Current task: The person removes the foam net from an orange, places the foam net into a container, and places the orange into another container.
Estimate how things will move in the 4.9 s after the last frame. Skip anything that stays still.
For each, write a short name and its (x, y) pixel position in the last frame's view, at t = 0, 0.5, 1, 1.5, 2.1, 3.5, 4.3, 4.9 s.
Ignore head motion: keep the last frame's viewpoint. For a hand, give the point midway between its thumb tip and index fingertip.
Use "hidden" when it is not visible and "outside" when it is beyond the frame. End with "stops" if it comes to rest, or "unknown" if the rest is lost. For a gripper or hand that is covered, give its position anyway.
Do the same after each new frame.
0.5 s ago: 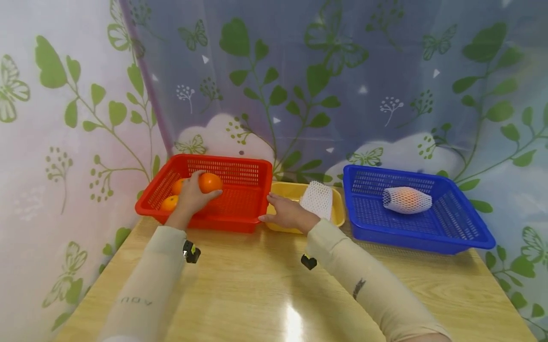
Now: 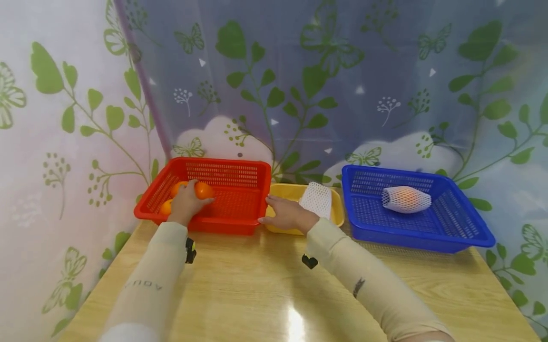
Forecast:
orange: (203, 192) (199, 197) (202, 201) (203, 204) (202, 208) (198, 211) stops
left hand: (208, 188) (206, 194) (211, 198) (213, 201) (215, 202) (243, 179) (300, 192) (340, 203)
right hand: (263, 206) (261, 208) (260, 205) (260, 205) (260, 205) (281, 209) (335, 190) (373, 178)

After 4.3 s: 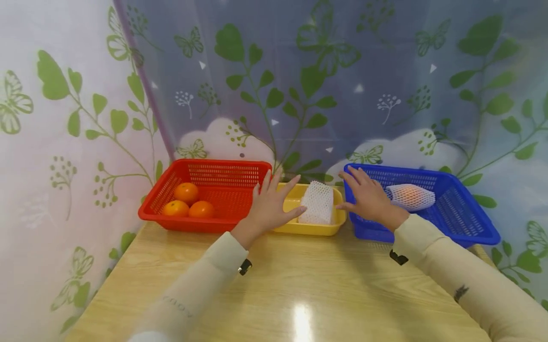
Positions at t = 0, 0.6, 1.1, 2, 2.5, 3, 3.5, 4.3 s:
orange: (411, 197) (411, 197) (411, 197) (406, 200) (406, 206) (404, 210) (405, 210) (397, 201)
white foam net: (411, 197) (411, 197) (411, 197) (400, 201) (400, 206) (397, 209) (398, 209) (392, 201)
left hand: (300, 191) (340, 202) (359, 215) unknown
right hand: (335, 189) (374, 176) (393, 176) (401, 199) (405, 203) (402, 205) (401, 203) (391, 196)

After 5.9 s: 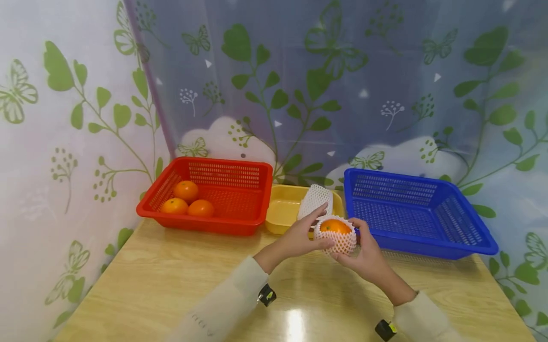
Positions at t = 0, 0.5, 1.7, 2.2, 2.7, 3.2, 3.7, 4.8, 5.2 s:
orange: (337, 237) (315, 255) (299, 272) (302, 271) (302, 271) (301, 272) stops
white foam net: (337, 238) (315, 258) (299, 276) (302, 272) stops
left hand: (328, 220) (314, 245) (301, 258) (297, 255) (299, 251) (299, 252) (300, 252) (300, 256) (297, 257)
right hand: (336, 233) (312, 250) (302, 255) (304, 254) (304, 251) (302, 251) (302, 256) (305, 251) (302, 256)

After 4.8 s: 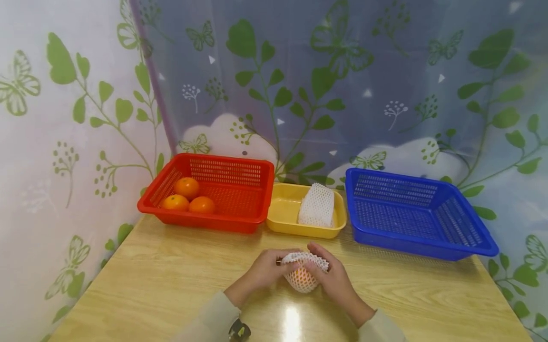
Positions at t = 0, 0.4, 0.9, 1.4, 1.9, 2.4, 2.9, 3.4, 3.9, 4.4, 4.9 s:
right hand: (306, 249) (303, 254) (305, 252) (305, 254) (308, 255) (305, 262) (307, 257) (306, 254) (305, 263) (306, 261) (308, 258)

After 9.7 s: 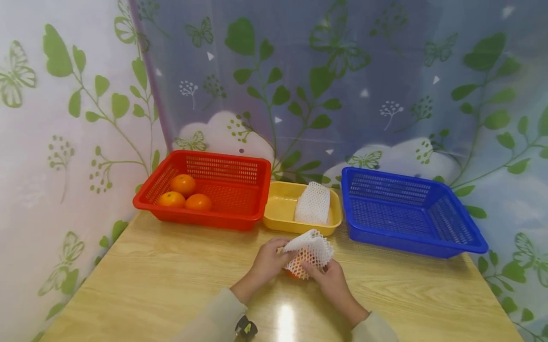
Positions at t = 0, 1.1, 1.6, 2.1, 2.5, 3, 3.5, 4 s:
white foam net: (307, 253) (304, 250) (307, 250) (305, 251) (306, 247) (306, 245) (308, 238) (304, 236)
right hand: (304, 252) (303, 248) (303, 249) (304, 252) (305, 249) (306, 243) (310, 240) (317, 236)

